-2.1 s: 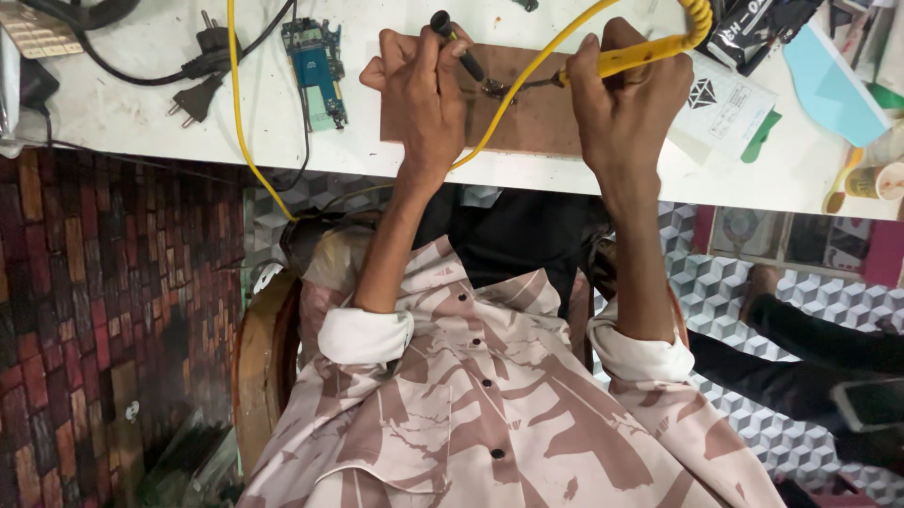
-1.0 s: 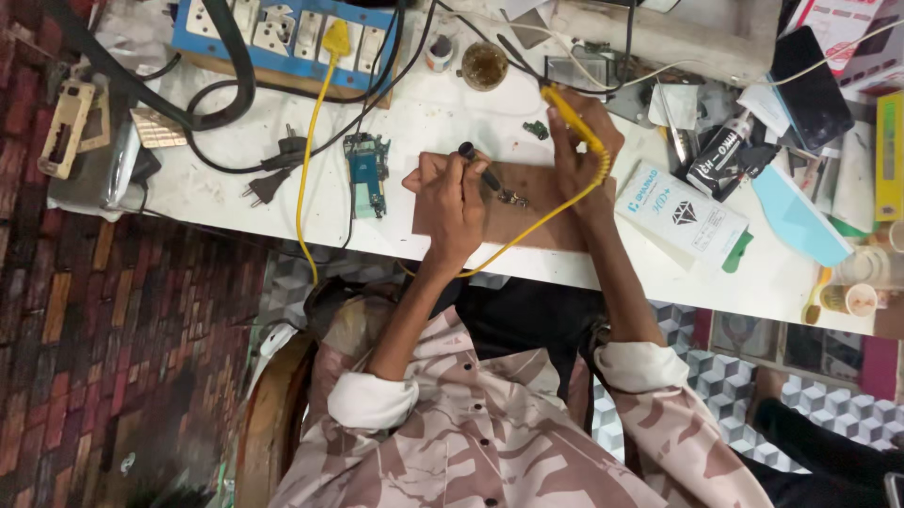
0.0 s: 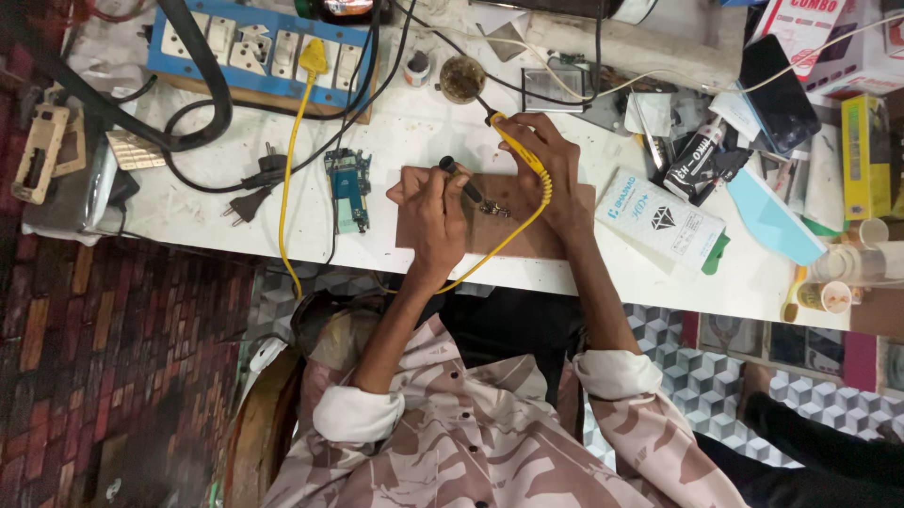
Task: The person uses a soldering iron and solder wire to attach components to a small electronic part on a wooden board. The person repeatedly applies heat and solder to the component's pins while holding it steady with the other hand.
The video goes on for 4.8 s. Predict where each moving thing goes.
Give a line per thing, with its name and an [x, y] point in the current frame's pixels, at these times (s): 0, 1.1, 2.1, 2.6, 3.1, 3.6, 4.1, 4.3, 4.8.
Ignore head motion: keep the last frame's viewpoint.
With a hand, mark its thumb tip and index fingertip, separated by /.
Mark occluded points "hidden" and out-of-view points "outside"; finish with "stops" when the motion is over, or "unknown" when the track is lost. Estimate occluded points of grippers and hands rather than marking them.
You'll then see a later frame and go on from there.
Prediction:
yellow soldering iron: [504, 130] [504, 135] [629, 214] [593, 201] [589, 203] [580, 205] stops
black and green precision screwdriver: [468, 188] [467, 187] [452, 182] [442, 181] [441, 182] [446, 186] stops
left hand: [460, 177]/[464, 179] [461, 177]/[464, 181] [438, 182]/[444, 178] [432, 175]/[437, 167] [431, 183]/[441, 169] [431, 177]/[448, 166] [439, 175]/[452, 168] [442, 175]/[453, 170] [446, 175]/[459, 169]
right hand: [508, 143]/[498, 118] [515, 152]/[496, 122] [652, 237]/[634, 217] [624, 197]/[599, 201] [624, 200]/[596, 201] [613, 194]/[586, 202] stops

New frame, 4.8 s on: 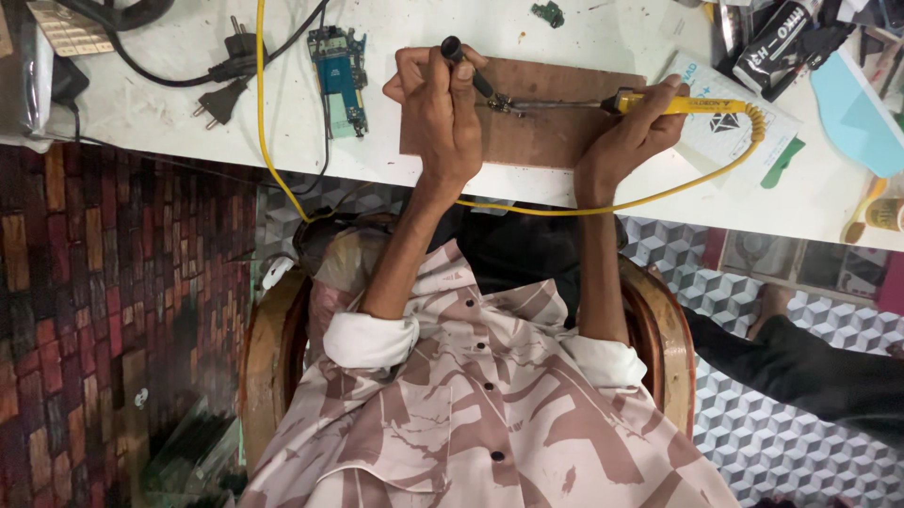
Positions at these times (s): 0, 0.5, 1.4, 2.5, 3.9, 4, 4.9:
yellow soldering iron: [630, 103] [626, 103] [618, 102] [592, 55] [603, 100] [603, 100] [598, 116]
right hand: [674, 87]/[641, 107] [667, 84]/[636, 103] [663, 77]/[635, 102] [580, 45]/[592, 48] [583, 80]/[597, 103] [588, 72]/[603, 115] [615, 88]/[602, 115]

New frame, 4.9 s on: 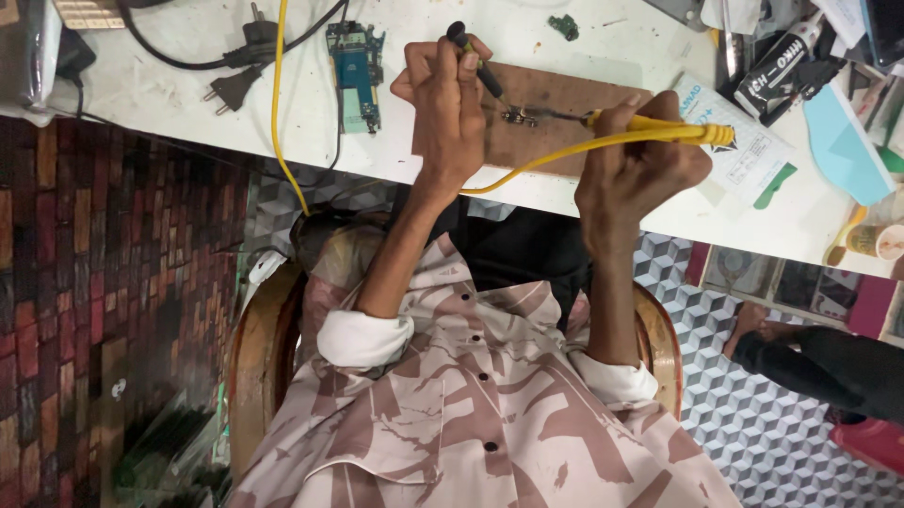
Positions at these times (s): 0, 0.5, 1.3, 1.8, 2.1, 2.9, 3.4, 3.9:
yellow soldering iron: [610, 123] [613, 124] [615, 96] [616, 80] [610, 79] [625, 92] [625, 81] [631, 60]
black and green precision screwdriver: [483, 73] [486, 74] [489, 75] [459, 112] [460, 111] [514, 138] stops
left hand: [476, 53]/[490, 57] [480, 54]/[492, 55] [485, 57]/[494, 59] [431, 139]/[474, 134] [423, 144]/[461, 123] [627, 84]/[647, 48] [636, 119]/[635, 71] [645, 99]/[650, 51]
right hand: [630, 96]/[614, 122] [627, 92]/[614, 134] [613, 71]/[604, 99] [603, 50]/[615, 104] [601, 55]/[605, 102] [593, 71]/[617, 66] [584, 84]/[595, 81] [852, 28]/[870, 24]

